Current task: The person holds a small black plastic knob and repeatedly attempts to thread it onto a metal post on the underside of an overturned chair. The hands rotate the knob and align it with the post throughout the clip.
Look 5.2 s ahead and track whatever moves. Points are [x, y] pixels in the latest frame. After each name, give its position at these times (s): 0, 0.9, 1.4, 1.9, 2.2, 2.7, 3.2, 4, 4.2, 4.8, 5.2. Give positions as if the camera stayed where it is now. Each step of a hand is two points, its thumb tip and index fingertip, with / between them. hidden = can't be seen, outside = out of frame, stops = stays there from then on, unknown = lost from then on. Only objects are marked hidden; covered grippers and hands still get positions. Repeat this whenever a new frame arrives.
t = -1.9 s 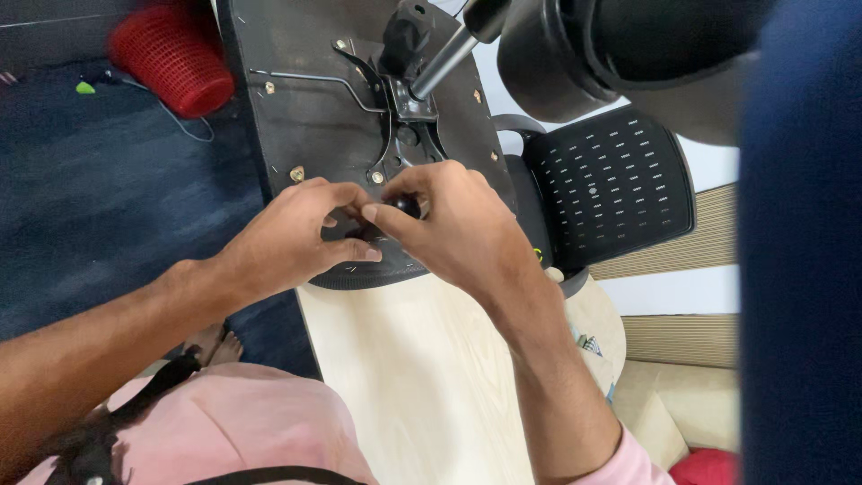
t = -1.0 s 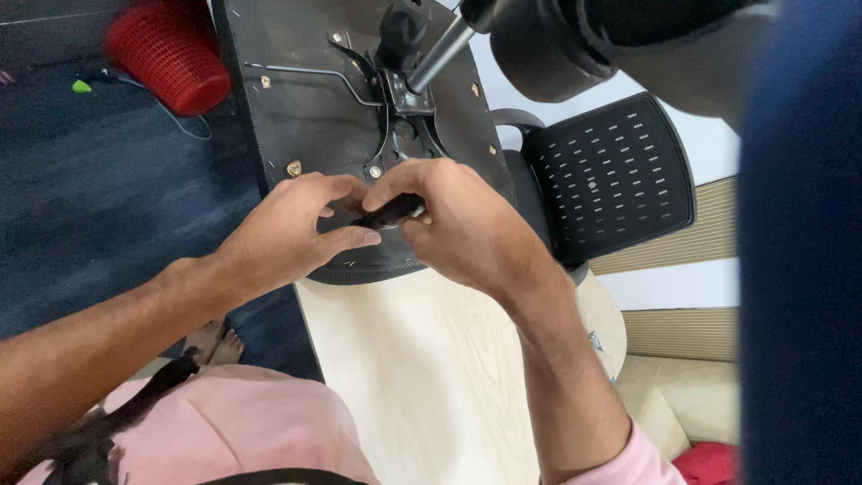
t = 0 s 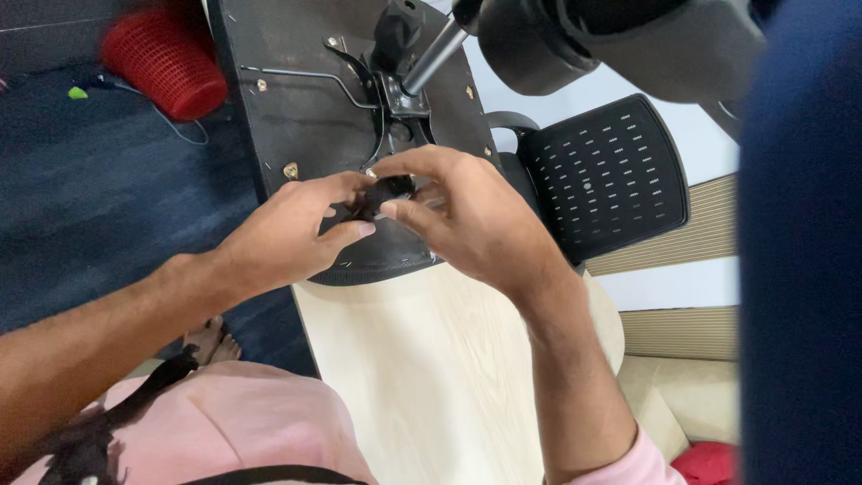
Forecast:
black plastic knob-like screwdriver handle: [380, 197] [374, 213] [380, 212] [379, 212] [379, 206] [369, 216] [365, 216] [368, 212] [366, 220] [382, 212] [384, 213]
left hand: [375, 231]/[380, 193] [387, 243]/[387, 206] [379, 245]/[389, 209] [387, 242]/[384, 197] [387, 234]/[384, 204] [390, 246]/[384, 206] [378, 244]/[366, 206] [385, 240]/[381, 200] [392, 256]/[388, 207] [383, 243]/[381, 205] [379, 242]/[378, 207]
right hand: [373, 205]/[380, 169] [360, 188]/[359, 152] [379, 203]/[370, 184] [381, 206]/[383, 185] [354, 214]/[361, 183] [365, 204]/[360, 188] [384, 207]/[413, 214] [369, 186]/[378, 172] [368, 207]/[370, 198] [371, 215]/[370, 189] [377, 219]/[381, 188]

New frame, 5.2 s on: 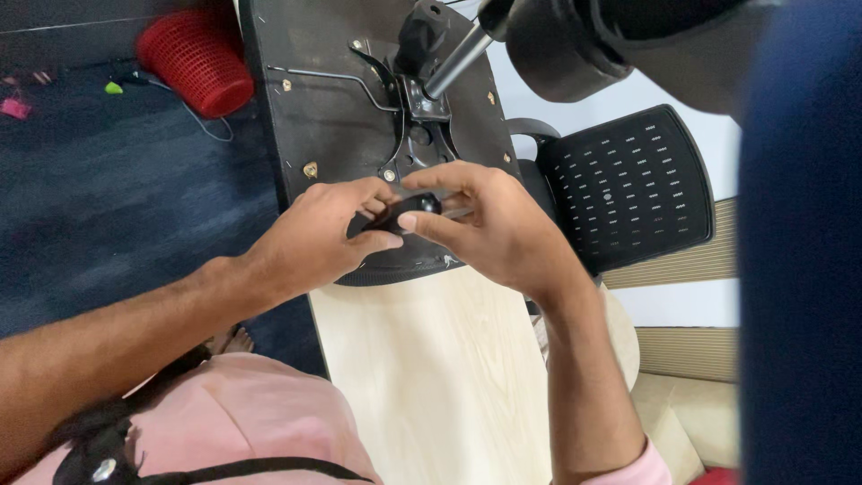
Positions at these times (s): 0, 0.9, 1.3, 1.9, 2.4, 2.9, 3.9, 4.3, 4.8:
left hand: [398, 242]/[397, 207] [401, 248]/[405, 219] [395, 250]/[383, 241] [395, 255]/[382, 234] [396, 249]/[389, 230] [410, 250]/[406, 224] [405, 245]/[394, 215] [402, 231]/[393, 210] [401, 241]/[394, 225]
right hand: [399, 219]/[402, 188] [403, 206]/[404, 175] [406, 199]/[406, 190] [404, 195]/[409, 203] [417, 208]/[430, 205] [401, 208]/[422, 183] [406, 197]/[429, 217] [392, 219]/[402, 168] [394, 207]/[443, 229]

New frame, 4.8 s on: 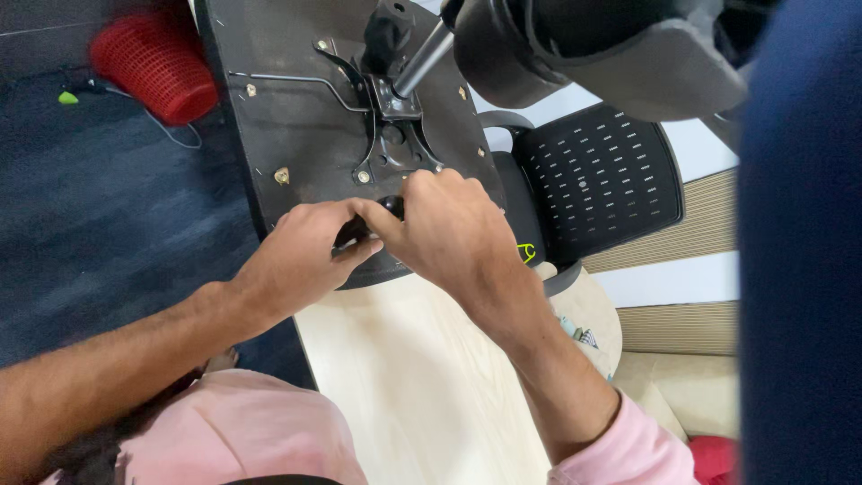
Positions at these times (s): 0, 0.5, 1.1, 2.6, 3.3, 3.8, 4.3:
left hand: [378, 243]/[371, 227] [377, 252]/[372, 231] [381, 250]/[377, 232] [370, 248]/[363, 210] [374, 246]/[362, 223] [376, 248]/[364, 220] [381, 259]/[369, 237]
right hand: [368, 210]/[420, 228] [374, 207]/[420, 238] [395, 232]/[373, 208] [370, 199]/[410, 218] [395, 195]/[409, 207] [384, 217]/[425, 222] [391, 224]/[410, 192]

